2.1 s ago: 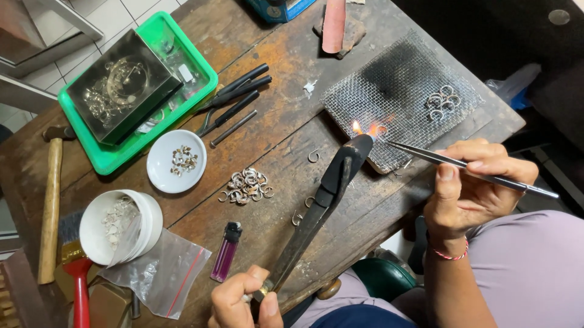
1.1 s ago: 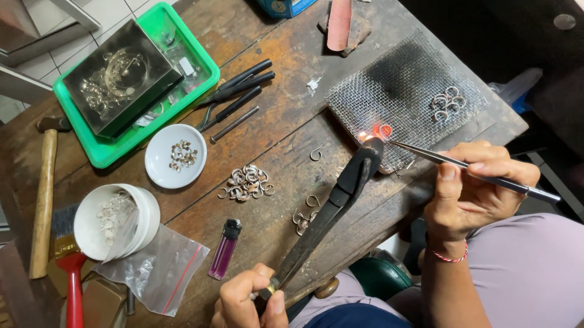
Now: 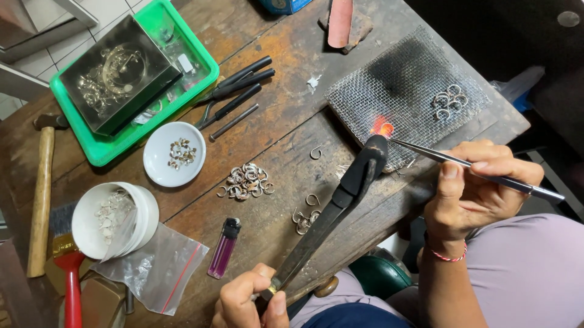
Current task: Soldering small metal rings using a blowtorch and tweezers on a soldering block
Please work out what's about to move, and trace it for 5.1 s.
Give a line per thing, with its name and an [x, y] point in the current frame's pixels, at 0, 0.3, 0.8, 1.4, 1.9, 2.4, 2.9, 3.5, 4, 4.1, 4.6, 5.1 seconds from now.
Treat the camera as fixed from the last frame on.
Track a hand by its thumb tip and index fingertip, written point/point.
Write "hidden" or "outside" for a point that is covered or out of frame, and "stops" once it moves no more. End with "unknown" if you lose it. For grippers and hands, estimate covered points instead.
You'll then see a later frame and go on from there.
black blowtorch: [330, 215] [329, 216] [331, 214] [331, 214] [332, 215] [333, 217] [319, 218] [310, 213] [317, 213] [319, 210] [314, 211] [311, 214]
metal tweezers: [476, 169] [476, 170] [477, 167] [478, 168] [478, 170] [479, 169] [480, 169] [426, 199] [408, 208] [410, 205] [480, 174] [470, 163]
left hand: [274, 291]/[261, 281] [276, 290]/[264, 280] [275, 290]/[262, 279] [278, 290]/[265, 279] [278, 289]/[265, 279] [279, 290]/[267, 280] [266, 300]/[249, 297] [260, 307]/[241, 295] stops
right hand: [455, 161]/[484, 171] [455, 161]/[482, 171] [457, 159]/[484, 171] [457, 160]/[483, 171] [457, 161]/[484, 171] [457, 161]/[483, 172] [461, 160]/[486, 172] [400, 196]/[422, 202] [385, 201]/[403, 204] [384, 199]/[403, 202] [456, 164]/[480, 175] [446, 151]/[467, 156]

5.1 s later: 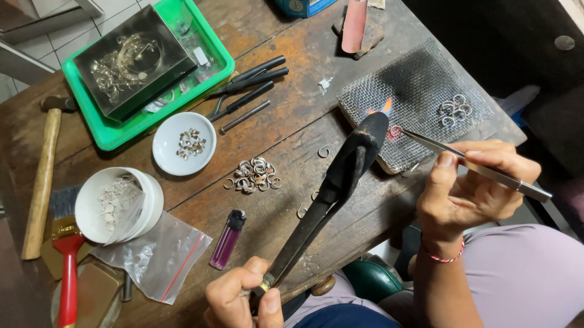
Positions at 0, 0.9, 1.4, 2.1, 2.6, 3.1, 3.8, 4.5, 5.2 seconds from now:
black blowtorch: [321, 206] [309, 201] [314, 197] [316, 196] [319, 199] [319, 200] [319, 200] [328, 202] [324, 204]
metal tweezers: [476, 164] [552, 137] [404, 172] [384, 193] [376, 194] [383, 198] [380, 190] [474, 162] [502, 148]
small silver ring: [394, 133] [466, 99] [459, 96] hidden hidden hidden hidden hidden hidden
small silver ring: [324, 152] [324, 152] [324, 152] [324, 152] [324, 152] [324, 152] [324, 152] [402, 125] [400, 130]
left hand: [269, 289]/[253, 278] [267, 281]/[249, 275] [269, 282]/[252, 270] [269, 283]/[253, 269] [273, 290]/[255, 272] [273, 290]/[256, 273] [272, 288]/[255, 271] [281, 278]/[265, 267] [278, 280]/[261, 270]
right hand: [454, 152]/[474, 158] [528, 124]/[536, 130] [377, 167]/[393, 162] [364, 185]/[368, 186] [359, 183]/[360, 185] [363, 187]/[366, 190] [363, 174]/[363, 177] [446, 150]/[471, 157] [485, 144]/[515, 147]

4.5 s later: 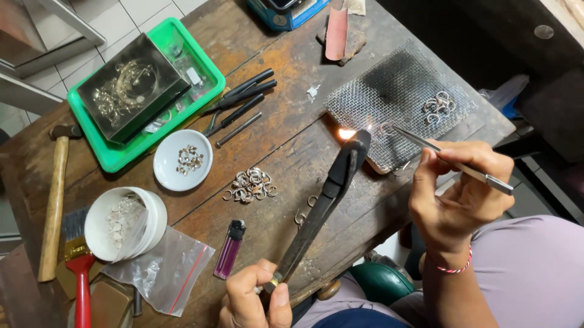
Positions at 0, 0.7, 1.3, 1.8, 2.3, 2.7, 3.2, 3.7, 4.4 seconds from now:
black blowtorch: [321, 208] [318, 210] [309, 210] [321, 215] [301, 207] [317, 214] [316, 215] [295, 203] [312, 210]
metal tweezers: [454, 159] [480, 144] [477, 145] [479, 147] [487, 148] [484, 149] stops
left hand: [279, 285]/[264, 274] [276, 287]/[260, 278] [273, 290]/[256, 278] [281, 288]/[263, 279] [269, 291]/[251, 285] [279, 290]/[262, 281] [278, 290]/[259, 280] [268, 288]/[247, 281] [277, 289]/[257, 279]
right hand: [427, 150]/[450, 155] [464, 142]/[493, 142] [459, 143]/[487, 143] [457, 145]/[485, 146] [465, 146]/[495, 146] [462, 147]/[491, 148] [460, 147]/[490, 149] [458, 146]/[488, 148] [457, 148]/[485, 150]

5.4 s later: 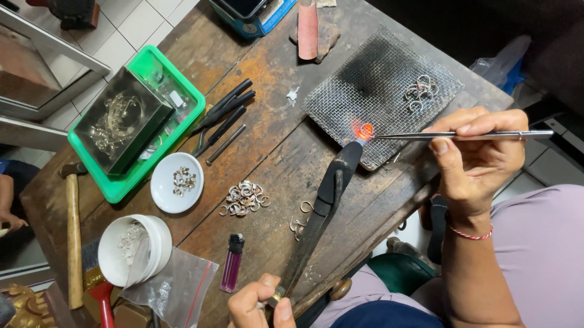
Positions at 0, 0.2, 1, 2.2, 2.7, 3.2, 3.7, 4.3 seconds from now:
black blowtorch: [318, 217] [317, 217] [319, 217] [318, 216] [319, 218] [248, 211] [278, 213] [288, 210]
metal tweezers: [462, 136] [462, 136] [463, 136] [465, 135] [463, 136] [461, 148] [377, 211] [454, 146]
left hand: [282, 298]/[266, 290] [282, 297]/[265, 289] [283, 298]/[266, 289] [282, 297]/[266, 289] [283, 299]/[266, 290] [246, 311]/[250, 307] [253, 317]/[242, 301] [259, 303]/[246, 294]
right hand: [439, 135]/[472, 133] [439, 135]/[471, 133] [439, 135]/[472, 132] [440, 134]/[470, 133] [441, 134]/[471, 133] [437, 149]/[466, 147] [360, 210]/[374, 212] [430, 141]/[453, 144]

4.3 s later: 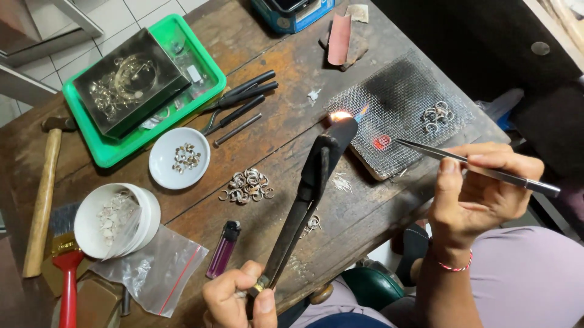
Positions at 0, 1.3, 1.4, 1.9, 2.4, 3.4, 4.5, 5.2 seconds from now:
black blowtorch: [303, 202] [296, 200] [296, 199] [303, 197] [313, 197] [296, 195] [298, 199] [318, 206]
metal tweezers: [476, 165] [550, 133] [550, 119] [509, 136] [382, 215] [429, 176] [463, 164] [466, 152]
small silver ring: [383, 141] [447, 108] [451, 99] [440, 110] hidden hidden hidden hidden
small silver ring: [310, 205] [310, 205] [310, 205] hidden hidden [398, 120] [385, 136] [386, 138]
left hand: [264, 290]/[247, 280] [265, 285]/[246, 273] [266, 284]/[246, 272] [270, 284]/[254, 264] [271, 291]/[257, 267] [267, 279]/[249, 268] [269, 281]/[250, 270] [281, 284]/[265, 273]
right hand: [455, 157]/[476, 164] [527, 120]/[550, 129] [526, 108]/[541, 116] [502, 132]/[506, 139] [357, 211]/[377, 211] [432, 182]/[414, 173] [441, 155]/[454, 156] [443, 148]/[467, 146]

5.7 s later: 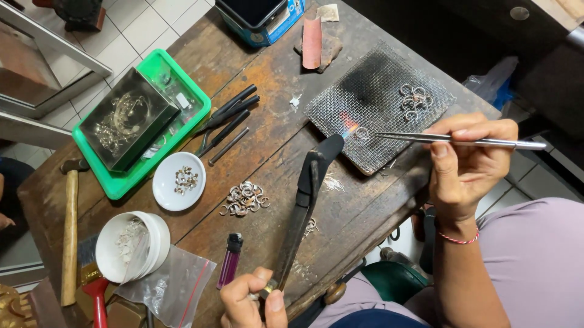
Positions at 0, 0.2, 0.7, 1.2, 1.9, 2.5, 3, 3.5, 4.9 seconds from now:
black blowtorch: [302, 208] [309, 211] [287, 206] [281, 203] [287, 206] [308, 210] [300, 209] [312, 213] [312, 217]
metal tweezers: [460, 140] [450, 142] [464, 141] [472, 142] [454, 147] [451, 147] [449, 146] [447, 149] [441, 159]
right hand: [440, 138]/[465, 137] [431, 140]/[457, 139] [444, 138]/[470, 141] [453, 140]/[477, 141] [432, 145]/[457, 145] [430, 145]/[456, 146] [427, 142]/[453, 145] [427, 148]/[452, 146] [421, 155]/[450, 157]

